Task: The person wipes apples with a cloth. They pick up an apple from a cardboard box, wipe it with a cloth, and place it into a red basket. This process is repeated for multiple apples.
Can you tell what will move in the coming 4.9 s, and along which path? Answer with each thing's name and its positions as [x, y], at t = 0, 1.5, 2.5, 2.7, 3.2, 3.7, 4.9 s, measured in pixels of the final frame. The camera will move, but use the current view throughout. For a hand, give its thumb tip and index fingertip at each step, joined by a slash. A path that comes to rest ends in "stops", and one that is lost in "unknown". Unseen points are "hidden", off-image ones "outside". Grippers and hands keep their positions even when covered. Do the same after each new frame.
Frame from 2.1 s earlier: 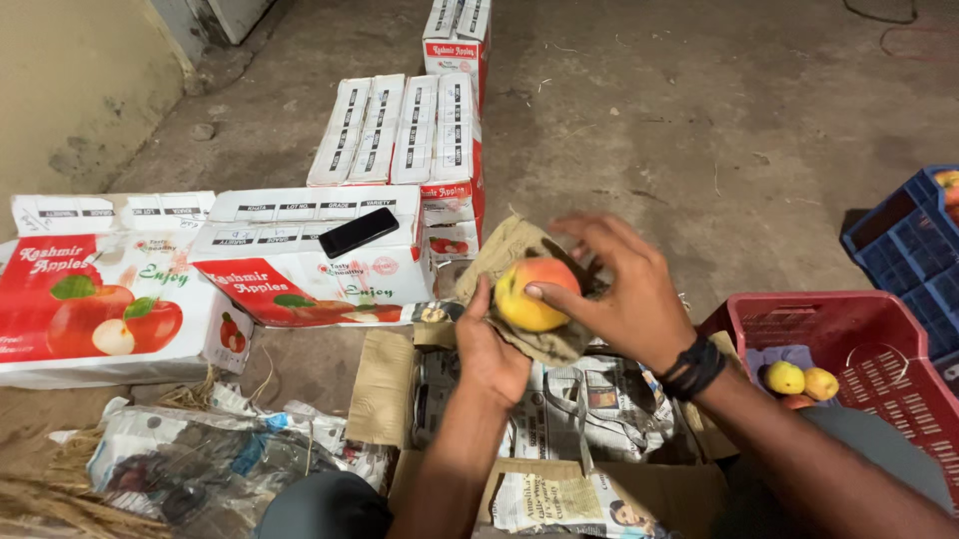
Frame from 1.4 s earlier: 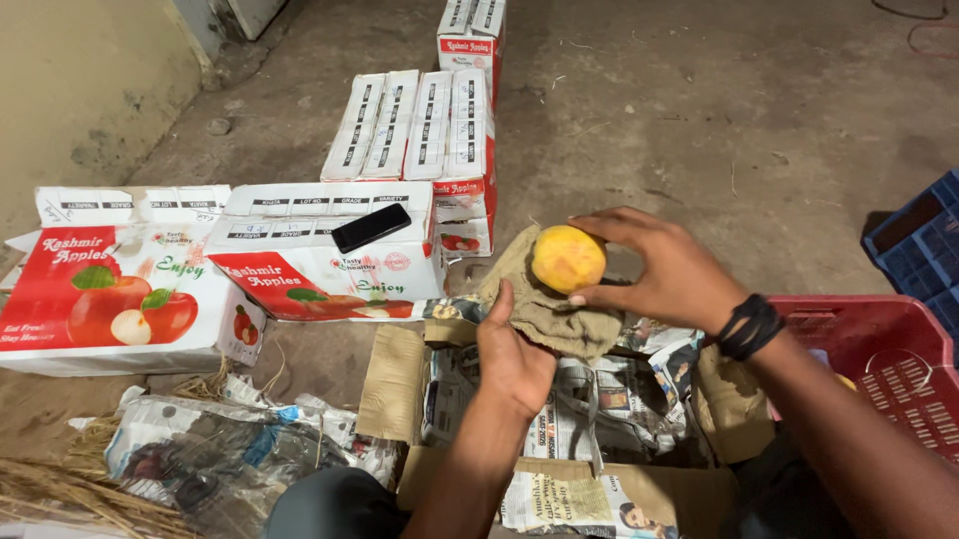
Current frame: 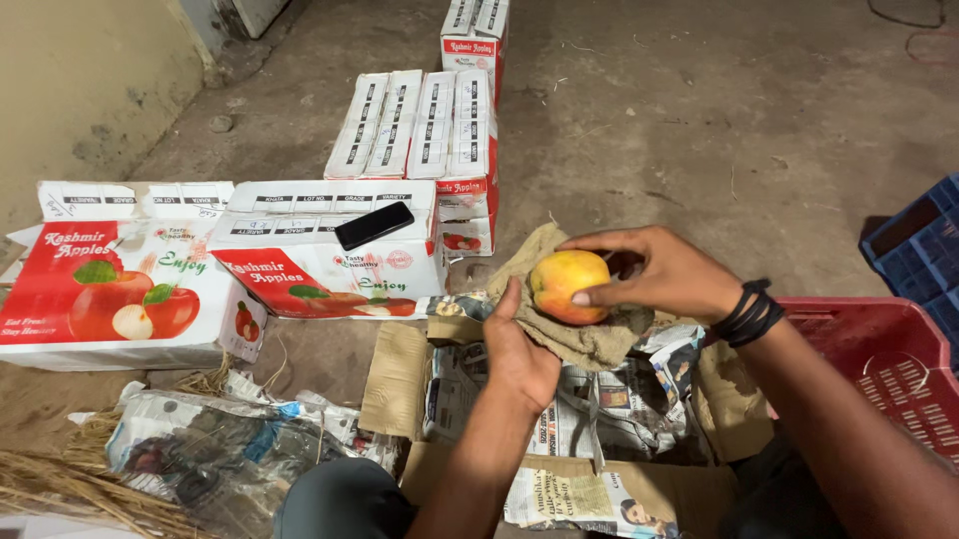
beige wiping cloth: [569, 311] [530, 296] [532, 325] [537, 327] [541, 323] [550, 331] [544, 285]
yellow apple with red blush: [571, 286] [561, 288] [556, 299] [554, 290] [565, 307] [564, 311] [584, 303]
left hand: [511, 277]/[549, 266] [490, 279]/[523, 261] [507, 304]/[534, 287] [505, 303]/[536, 287] [510, 301]/[540, 286] [512, 292]/[541, 288] [511, 274]/[545, 275]
right hand: [588, 300]/[565, 251] [572, 323]/[566, 254] [557, 335]/[533, 264] [542, 325]/[544, 241] [561, 355]/[556, 271] [570, 352]/[551, 274] [589, 352]/[558, 254]

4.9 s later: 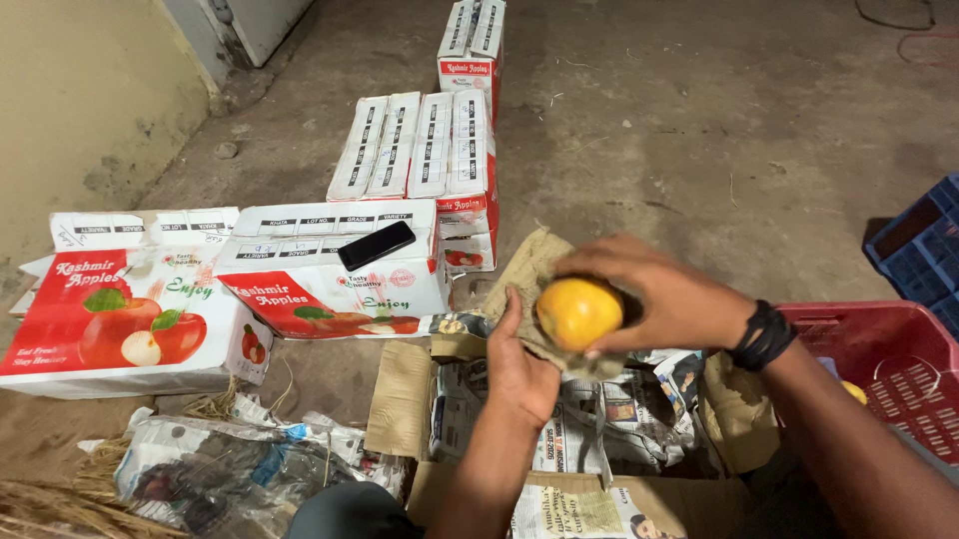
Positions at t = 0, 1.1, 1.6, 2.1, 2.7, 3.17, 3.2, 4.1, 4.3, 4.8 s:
beige wiping cloth: [542, 296] [553, 332] [540, 293] [539, 295] [537, 321] [538, 325] [536, 324] [540, 307] [534, 328] [539, 330]
yellow apple with red blush: [580, 313] [558, 296] [566, 334] [564, 328] [550, 291] [562, 287] [557, 303] [561, 328] [550, 295] [551, 284]
right hand: [587, 361]/[554, 266] [557, 331]/[550, 261] [581, 378]/[549, 283] [576, 374]/[542, 283] [550, 339]/[542, 252] [566, 346]/[538, 273] [564, 362]/[537, 280] [579, 365]/[534, 297] [557, 345]/[551, 253] [565, 325]/[552, 241]

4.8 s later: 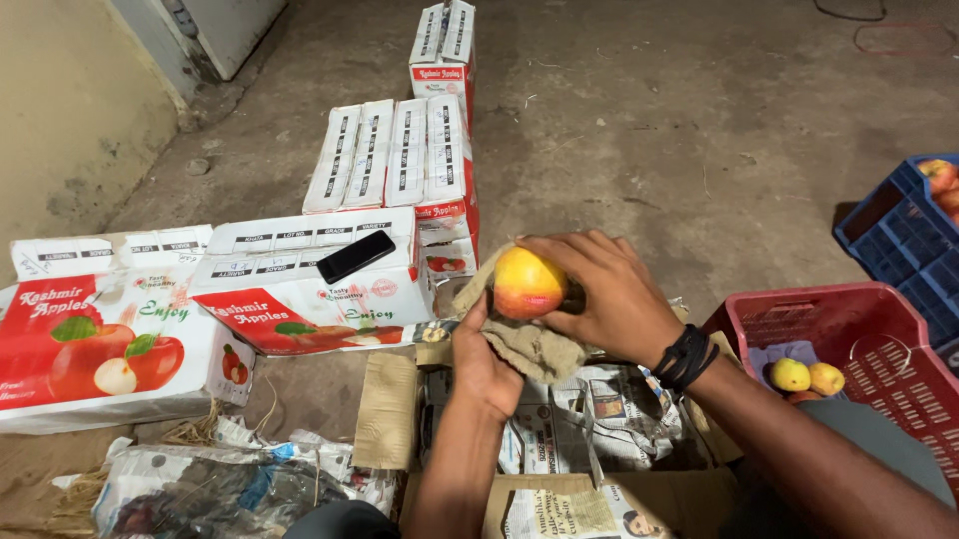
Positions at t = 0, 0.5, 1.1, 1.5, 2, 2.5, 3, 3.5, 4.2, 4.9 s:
beige wiping cloth: [521, 329] [528, 339] [519, 302] [527, 306] [531, 337] [541, 319] [542, 350] [530, 359] [525, 293] [485, 320]
yellow apple with red blush: [529, 283] [536, 291] [539, 334] [554, 344] [546, 315] [554, 340] [545, 307] [543, 323] [542, 342] [702, 395]
left hand: [481, 296]/[510, 279] [495, 300]/[526, 288] [490, 302]/[519, 294] [497, 306]/[527, 303] [500, 308]/[532, 292] [510, 313]/[542, 307] [499, 309]/[532, 299] [501, 312]/[532, 300] [506, 308]/[533, 300] [434, 302]/[455, 284]
right hand: [545, 322]/[528, 240] [537, 336]/[526, 255] [542, 377]/[517, 298] [568, 388]/[521, 311] [551, 348]/[538, 271] [571, 377]/[541, 306] [550, 349]/[527, 266] [547, 363]/[531, 282] [544, 375]/[512, 293] unknown

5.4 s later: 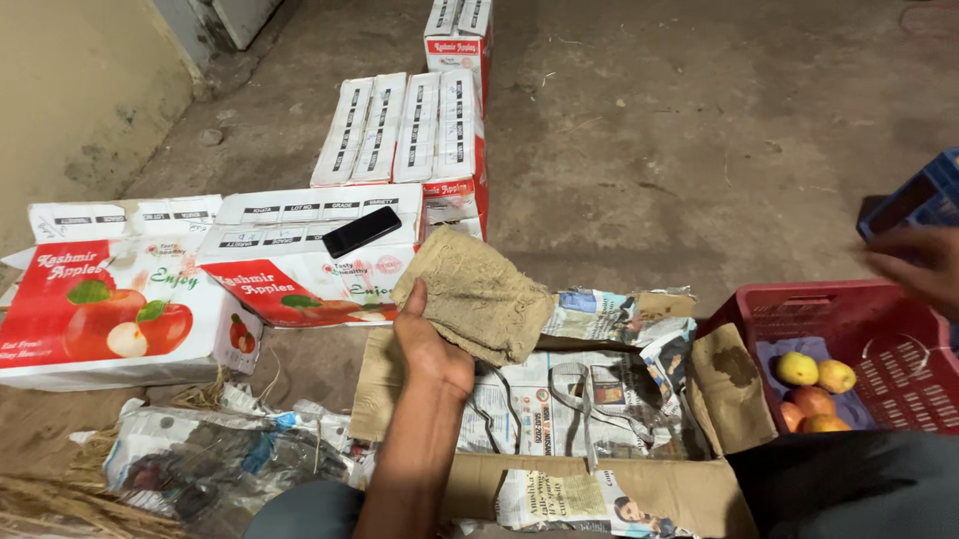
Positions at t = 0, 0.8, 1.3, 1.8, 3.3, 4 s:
beige wiping cloth: [475, 293] [486, 296] [484, 295] [448, 286] [398, 292] [145, 355]
newspaper packing sheet: [557, 404] [558, 406] [547, 405] [519, 402] [504, 398] [353, 278]
left hand: [418, 280]/[443, 262] [432, 277]/[455, 263] [428, 274]/[450, 260] [388, 276]/[415, 256] [325, 296]/[356, 267] [165, 434]/[112, 425]
right hand: [848, 267]/[822, 240] [657, 424]/[658, 408] [624, 418]/[627, 407] [524, 393]/[538, 346] [540, 394]/[552, 358] [360, 241]/[356, 250]

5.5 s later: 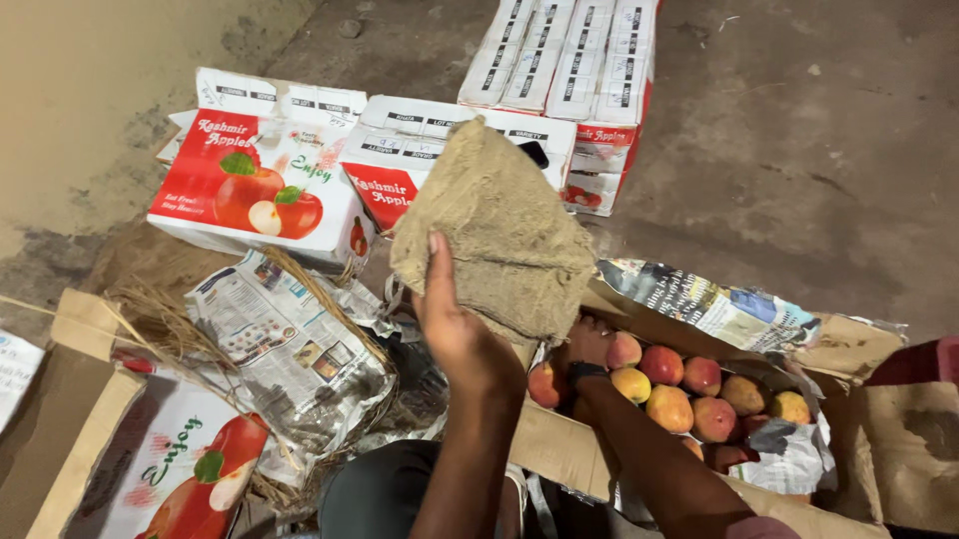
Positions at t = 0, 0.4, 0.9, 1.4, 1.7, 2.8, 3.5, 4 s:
beige wiping cloth: [494, 237] [498, 233] [533, 284] [508, 280] [515, 268] [729, 273] [721, 316] [751, 336]
small yellow apple: hidden [584, 322] outside hidden hidden hidden hidden hidden
large red-orange apple: hidden [591, 380] [591, 380] [591, 380] [579, 374] [815, 301] [799, 316] [816, 307]
left hand: [450, 274]/[441, 229] [431, 241]/[451, 212] [471, 285]/[502, 258] [455, 283]/[482, 272] [454, 272]/[487, 243] [666, 261]/[712, 231] [678, 286]/[721, 273] [697, 292]/[745, 276]
right hand: [554, 344]/[575, 318] [592, 332]/[587, 328] outside/[389, 516] [646, 332]/[630, 342] [576, 385]/[570, 365] [810, 376]/[852, 234] [809, 373]/[825, 277] [807, 359]/[841, 262]

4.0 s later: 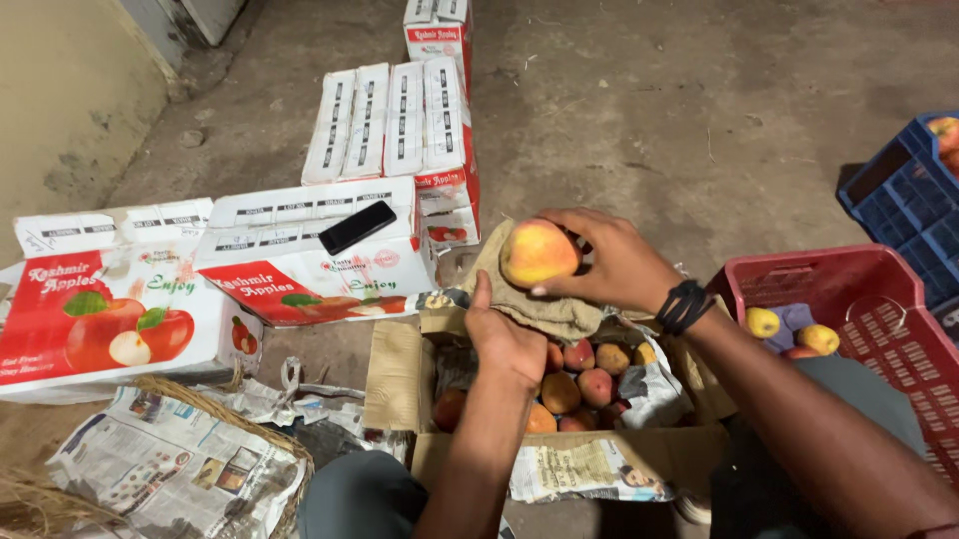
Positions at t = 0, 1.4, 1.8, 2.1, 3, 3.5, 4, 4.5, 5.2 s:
beige wiping cloth: [532, 292] [528, 275] [520, 262] [519, 285] [528, 288] [526, 293] [507, 275] [505, 268] [531, 316]
large red-orange apple: [539, 255] [527, 254] [534, 267] [521, 262] [538, 268] [531, 260] [524, 263] [522, 276] [526, 263]
left hand: [481, 272]/[517, 249] [467, 259]/[505, 238] [466, 256]/[514, 237] [473, 264]/[513, 242] [474, 274]/[512, 251] [473, 276]/[510, 250] [467, 270]/[506, 249] [458, 275]/[501, 254] [482, 284]/[516, 265]
right hand: [538, 292]/[541, 219] [534, 283]/[531, 212] [543, 286]/[534, 227] [527, 293]/[525, 228] [531, 300]/[525, 228] [524, 297]/[522, 223] [519, 303]/[521, 221] [522, 312]/[522, 234] [532, 310]/[523, 225]

